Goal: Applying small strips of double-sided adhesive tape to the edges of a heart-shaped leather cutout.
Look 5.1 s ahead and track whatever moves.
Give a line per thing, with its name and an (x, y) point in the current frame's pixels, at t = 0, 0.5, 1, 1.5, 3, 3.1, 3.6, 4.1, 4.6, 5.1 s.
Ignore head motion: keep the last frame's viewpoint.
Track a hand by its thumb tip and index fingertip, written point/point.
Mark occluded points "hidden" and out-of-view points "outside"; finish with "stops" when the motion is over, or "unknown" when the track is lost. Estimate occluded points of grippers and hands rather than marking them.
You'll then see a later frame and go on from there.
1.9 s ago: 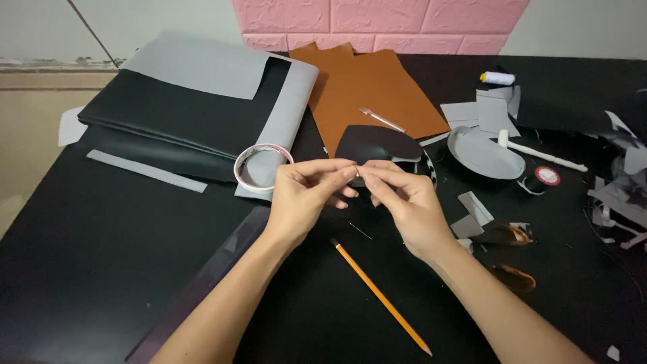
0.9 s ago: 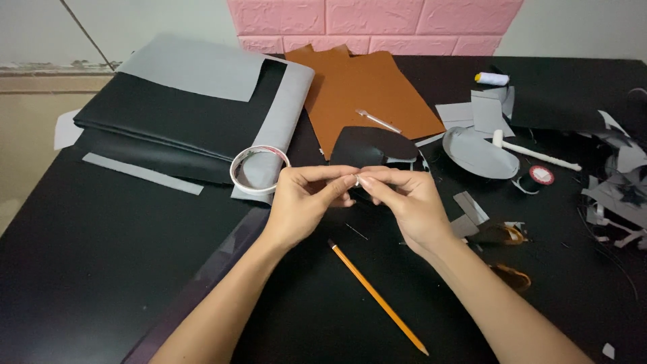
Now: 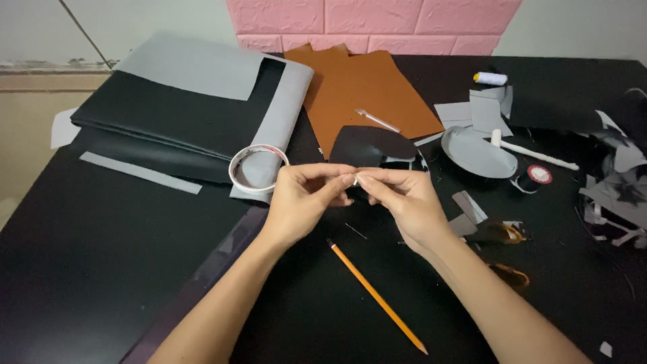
small white tape backing paper: hidden hidden hidden hidden hidden hidden (355, 172) (353, 177) (353, 178) (321, 149)
left hand: (354, 176)/(356, 165) (354, 176)/(355, 166) (354, 178)/(344, 165) (352, 178)/(354, 173) (349, 177)/(356, 168) (346, 178)/(354, 170) (346, 187)/(352, 177) (347, 189)/(350, 182) (348, 186)/(353, 181) (322, 154)/(325, 148)

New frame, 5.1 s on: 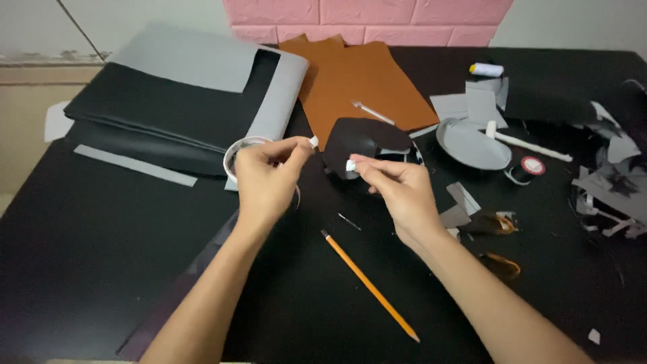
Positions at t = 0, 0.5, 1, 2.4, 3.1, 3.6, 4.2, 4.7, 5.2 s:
tiny gray leather cutout with tape: (351, 166) (362, 155) (351, 166) (350, 166) (354, 171) (357, 169) stops
left hand: (316, 147)/(318, 141) (527, 181)/(534, 191) (343, 160)/(346, 159) (348, 172)/(350, 170) (346, 176)/(351, 176) (352, 173)/(357, 172) (357, 172)/(360, 162) stops
right hand: (359, 170)/(355, 161) (374, 158)/(361, 155) (360, 172)/(354, 163) (355, 174)/(348, 165) (359, 176)/(350, 169) (365, 164)/(350, 170) (365, 162)/(355, 164) (359, 166)/(354, 165) (360, 167)/(357, 165)

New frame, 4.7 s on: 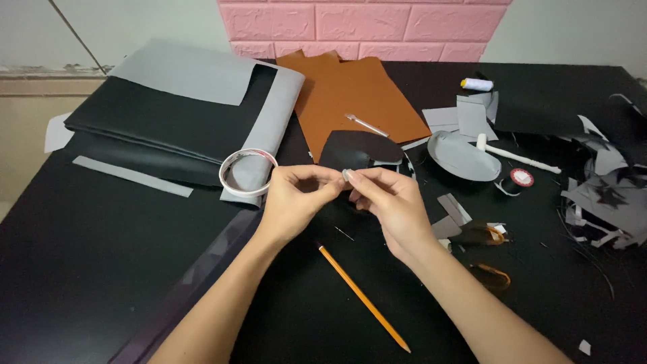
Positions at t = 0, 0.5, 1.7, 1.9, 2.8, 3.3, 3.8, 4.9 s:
tiny gray leather cutout with tape: (347, 175) (348, 176) (346, 183) (346, 183) (339, 179) (346, 174) (345, 177) (339, 187)
left hand: (346, 185)/(348, 175) (347, 186)/(349, 177) (342, 184)/(342, 171) (342, 186)/(344, 174) (334, 177)/(338, 171) (337, 174)/(342, 165) (344, 177)/(347, 171) (334, 184)/(339, 189)
right hand: (350, 177)/(345, 176) (351, 179)/(349, 177) (348, 183)/(344, 178) (347, 184)/(344, 177) (345, 182)/(341, 176) (355, 176)/(347, 172) (355, 177)/(344, 175) (342, 192)/(339, 184)

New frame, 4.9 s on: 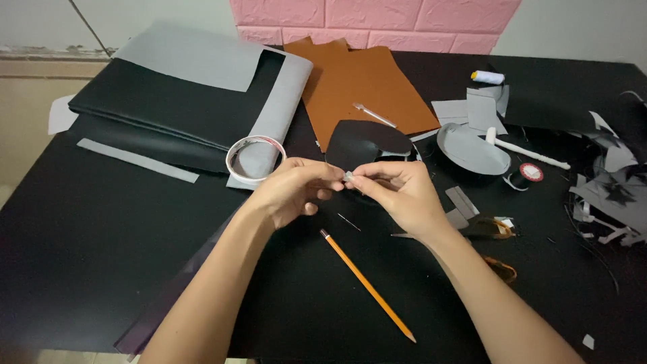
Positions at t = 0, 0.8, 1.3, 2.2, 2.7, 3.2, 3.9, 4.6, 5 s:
black heart-shaped leather bag with strap: (369, 147) (369, 147) (369, 147) (369, 147) (368, 148) (363, 169) (391, 159) (401, 172) (387, 176)
tiny gray leather cutout with tape: (348, 177) (351, 175) (357, 168) (358, 170) (442, 127) (471, 116) hidden hidden (453, 131)
left hand: (343, 173)/(348, 179) (351, 175)/(350, 165) (352, 166)/(349, 150) (354, 171)/(355, 167) (342, 191)/(356, 182) (343, 144)/(341, 134) (336, 141)/(347, 144) (371, 193)/(375, 182) (343, 157)/(346, 156)
right hand: (352, 182)/(348, 173) (353, 180)/(347, 169) (361, 166)/(353, 162) (366, 165)/(361, 161) (444, 129)/(448, 124) (471, 117)/(474, 115) (462, 130)/(457, 129) (443, 152)/(438, 143) (457, 135)/(454, 131)

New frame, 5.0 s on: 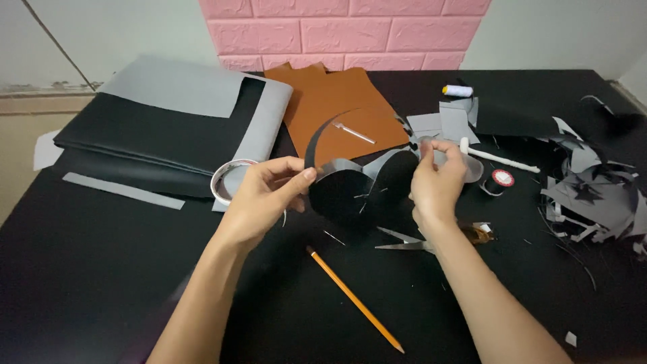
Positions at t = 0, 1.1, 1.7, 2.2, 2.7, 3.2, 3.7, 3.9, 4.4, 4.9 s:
black heart-shaped leather bag with strap: (364, 190) (368, 193) (367, 190) (346, 191) (345, 194) (348, 196) (349, 199) (350, 198) (342, 196) (366, 183)
tiny gray leather cutout with tape: (424, 144) (436, 135) (416, 136) (357, 167) (352, 179) hidden hidden hidden hidden hidden
left hand: (319, 175)/(322, 173) (329, 190)/(331, 187) (327, 195)/(332, 187) (327, 184)/(330, 174) (342, 191)/(342, 172) (344, 191)/(344, 178) (343, 190)/(343, 178) (342, 187)/(342, 177) (337, 179)/(338, 170) (326, 170)/(291, 123)
right hand: (427, 147)/(424, 143) (441, 138)/(441, 133) (424, 136)/(424, 133) (366, 165)/(360, 161) (356, 178)/(348, 181) (357, 189)/(344, 189) (357, 190)/(351, 200) (358, 191)/(354, 202) (354, 194)/(345, 189) (402, 156)/(392, 161)

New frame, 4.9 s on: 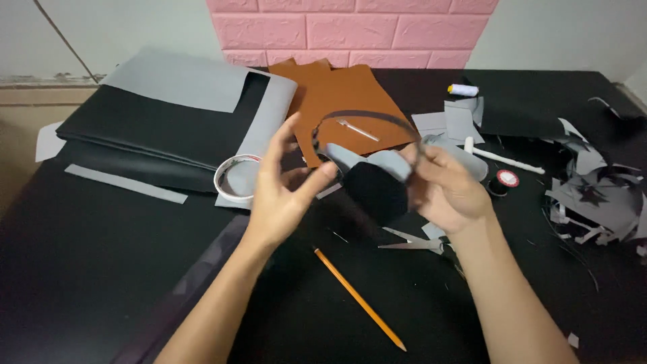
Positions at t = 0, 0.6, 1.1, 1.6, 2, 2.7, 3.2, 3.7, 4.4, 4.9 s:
black heart-shaped leather bag with strap: (374, 182) (365, 182) (359, 178) (361, 176) (358, 177) (362, 177) (358, 176) (364, 179) (356, 183) (357, 177)
left hand: (334, 168)/(300, 120) (349, 187)/(330, 146) (337, 176)/(322, 142) (341, 180)/(334, 146) (342, 182)/(342, 152) (348, 182)/(350, 152) (343, 177)/(337, 147) (353, 185)/(348, 156) (341, 174)/(324, 146) (282, 133)/(282, 127)
right hand: (410, 156)/(400, 160) (443, 148)/(429, 152) (424, 150)/(420, 131) (424, 136)/(421, 122) (403, 147)/(404, 135) (406, 138)/(410, 140) (398, 142)/(402, 129) (404, 141)/(408, 137) (404, 138)/(406, 135) (427, 129)/(404, 132)

